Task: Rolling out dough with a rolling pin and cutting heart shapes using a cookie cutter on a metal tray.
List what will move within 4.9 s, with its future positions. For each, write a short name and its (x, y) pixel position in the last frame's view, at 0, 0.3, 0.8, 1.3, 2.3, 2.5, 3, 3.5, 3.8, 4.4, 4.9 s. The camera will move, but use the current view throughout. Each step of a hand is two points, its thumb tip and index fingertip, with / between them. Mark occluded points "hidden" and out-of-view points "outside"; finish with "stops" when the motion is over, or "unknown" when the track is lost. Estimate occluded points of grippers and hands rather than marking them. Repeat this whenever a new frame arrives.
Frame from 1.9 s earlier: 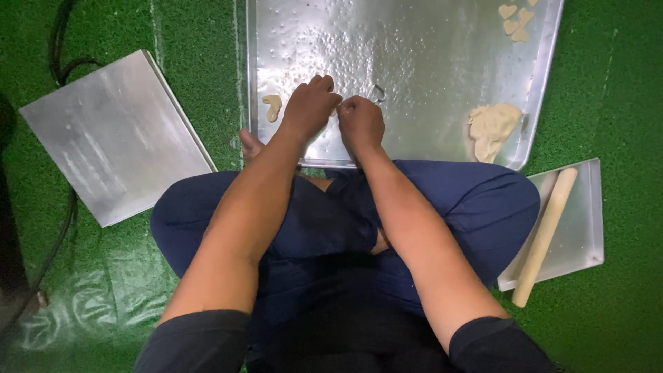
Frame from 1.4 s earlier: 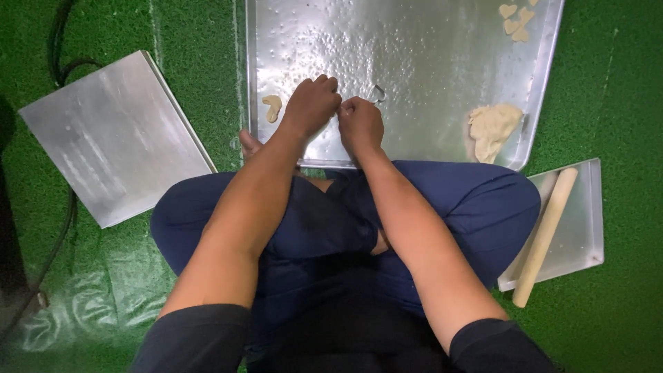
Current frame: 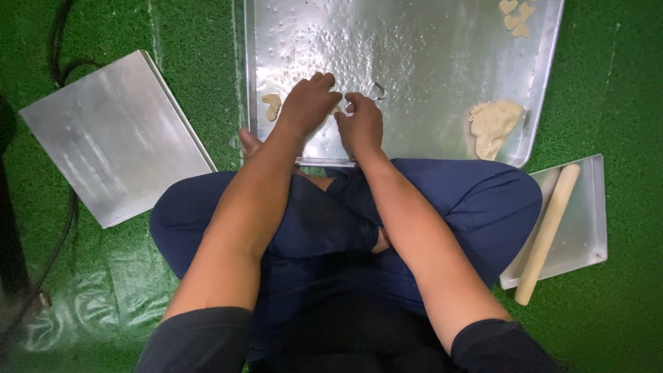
heart-shaped dough cutout: (338, 108) hidden hidden hidden hidden hidden (344, 106) (345, 87) (349, 86) (354, 83) (352, 79)
left hand: (328, 100)/(332, 102) (331, 107)/(330, 107) (330, 103)/(329, 104) (324, 98)/(326, 105) (321, 104)/(323, 110) (322, 104)/(323, 109) (332, 112)/(332, 109) (339, 83)/(336, 90) (346, 84)/(338, 84) (346, 87)/(343, 78) (346, 83)/(340, 75)
right hand: (341, 115)/(349, 100) (341, 110)/(343, 105) (338, 111)/(337, 108) (333, 115)/(334, 111) (334, 120)/(330, 115) (331, 115)/(332, 109) (345, 102)/(347, 80) (344, 89)/(348, 84) (349, 87)/(351, 81) (356, 82)/(358, 76) (360, 81)/(357, 71)

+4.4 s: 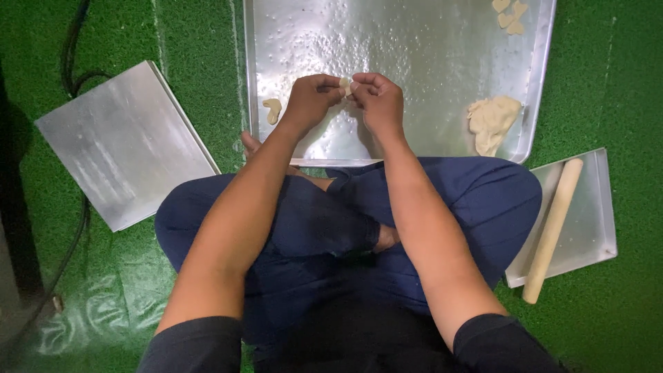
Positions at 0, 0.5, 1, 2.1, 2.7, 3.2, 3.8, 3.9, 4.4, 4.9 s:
heart-shaped dough cutout: (345, 87) (343, 84) (348, 84) outside outside outside outside stops
left hand: (344, 93)/(341, 85) (345, 89)/(339, 82) (348, 93)/(342, 82) (365, 97)/(368, 84) (361, 98)/(364, 84) (355, 96)/(359, 85) (349, 127)/(352, 96) (350, 130)/(352, 101) (347, 136)/(341, 125) outside
right hand: (354, 88)/(355, 81) (357, 86)/(354, 77) (349, 90)/(357, 73) (494, 4)/outside (501, 5)/(512, 0) (509, 25)/(499, 10) (383, 82)/(397, 57) (372, 96)/(393, 64) (378, 118)/(391, 73) (387, 104)/(415, 73)

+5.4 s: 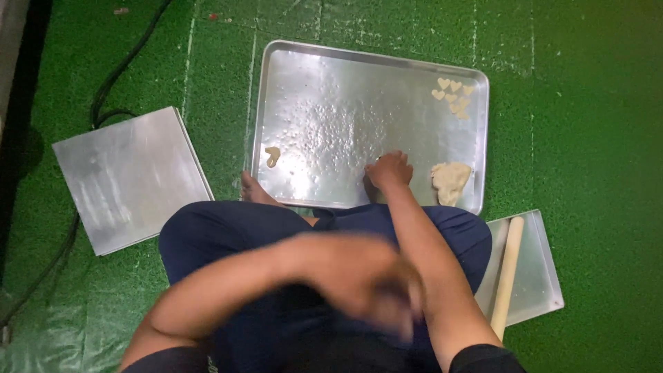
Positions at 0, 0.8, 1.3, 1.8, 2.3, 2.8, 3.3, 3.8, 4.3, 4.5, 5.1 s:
small dough scrap: (272, 155) (314, 155) (339, 147) (335, 145) (332, 146) (331, 143) (333, 142) (331, 145) (331, 143) (329, 145) (317, 152)
left hand: (404, 333)/(411, 318) (312, 149)/(309, 149) (344, 150)/(335, 149) (332, 142)/(332, 143) (331, 141)/(331, 143) (334, 142)/(330, 144) (327, 137)/(326, 126) (328, 137)/(317, 126) (332, 142)/(319, 127) (330, 144)/(320, 129) (319, 153)/(314, 135)
right hand: (370, 166)/(389, 160) (346, 160)/(353, 137) (336, 150)/(337, 144) (333, 149)/(333, 134) (328, 147)/(327, 131) (333, 148)/(323, 131) (333, 144)/(332, 135) (324, 152)/(329, 127) (330, 151)/(330, 124) (326, 149)/(325, 136) (341, 149)/(347, 129)

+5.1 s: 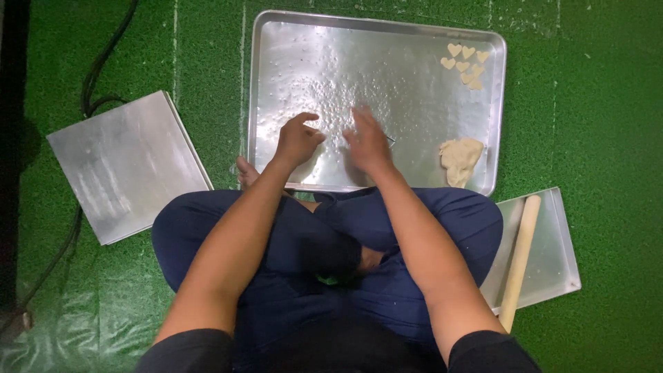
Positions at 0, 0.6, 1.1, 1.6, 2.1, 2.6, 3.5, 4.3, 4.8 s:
small dough scrap: (320, 137) (311, 147) stops
metal heart cookie cutter: (391, 141) (407, 130) stops
wooden rolling pin: (519, 263) (519, 263) (529, 260) (535, 257) (454, 114) (352, 150) (348, 146) (339, 129) (337, 127)
left hand: (322, 137)/(315, 118) (306, 147)/(306, 132) (309, 135)/(305, 111) (274, 128)/(261, 95) (261, 115)/(242, 90) (279, 125)/(263, 99) (278, 120)/(259, 95) (278, 122)/(257, 95) (286, 127)/(271, 102)
right hand: (345, 133)/(351, 111) (409, 134)/(414, 125) (534, 161)/(567, 147) (530, 235)/(538, 243) (443, 122)/(433, 96) (331, 166)/(322, 151) (315, 165)/(315, 156) (304, 125)/(307, 133) (300, 124)/(312, 130)

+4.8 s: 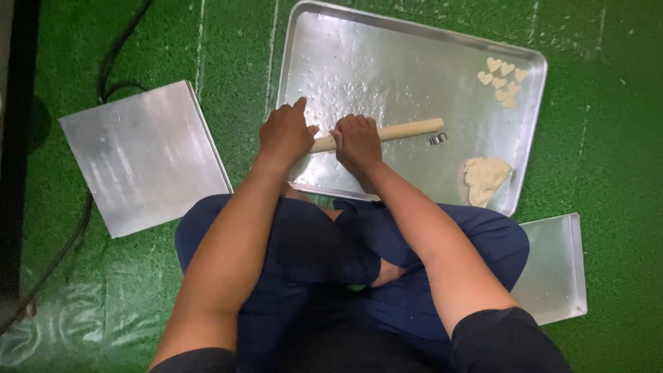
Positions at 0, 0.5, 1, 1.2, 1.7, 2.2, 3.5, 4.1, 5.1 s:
metal heart cookie cutter: (438, 139) (441, 139) (432, 146) (433, 146) (402, 138) hidden hidden hidden hidden
wooden rolling pin: (370, 136) (375, 138) (375, 138) (375, 138) (375, 138) (375, 138) (377, 151) (379, 151) (381, 159)
left hand: (315, 129)/(301, 102) (317, 130)/(301, 102) (319, 130)/(301, 102) (318, 130)/(301, 102) (354, 130)/(336, 116) (302, 103)/(309, 91) (283, 124)/(274, 125) stops
right hand: (330, 127)/(339, 134) (429, 143)/(450, 135) (434, 161)/(445, 147) (422, 153)/(441, 141) (393, 149)/(401, 140) (334, 142)/(335, 127) (343, 145)/(340, 138) (343, 145)/(344, 137) (345, 161)/(346, 151)

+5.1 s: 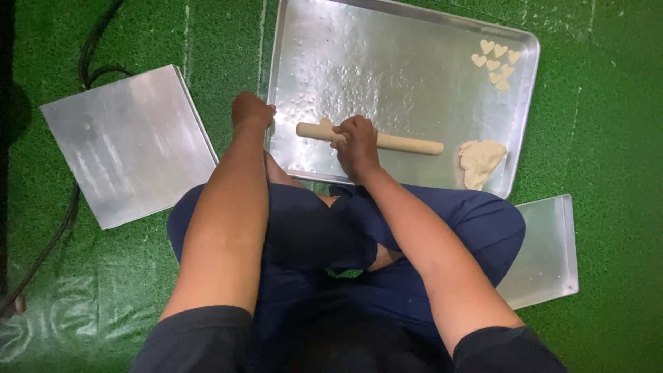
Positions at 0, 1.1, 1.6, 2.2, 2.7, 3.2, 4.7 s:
right hand: (334, 143)/(334, 132) (342, 131)/(339, 123) (344, 129)/(342, 122) (335, 127)/(336, 125) (329, 150)/(335, 143) (338, 109)/(343, 116) (328, 151)/(346, 126)

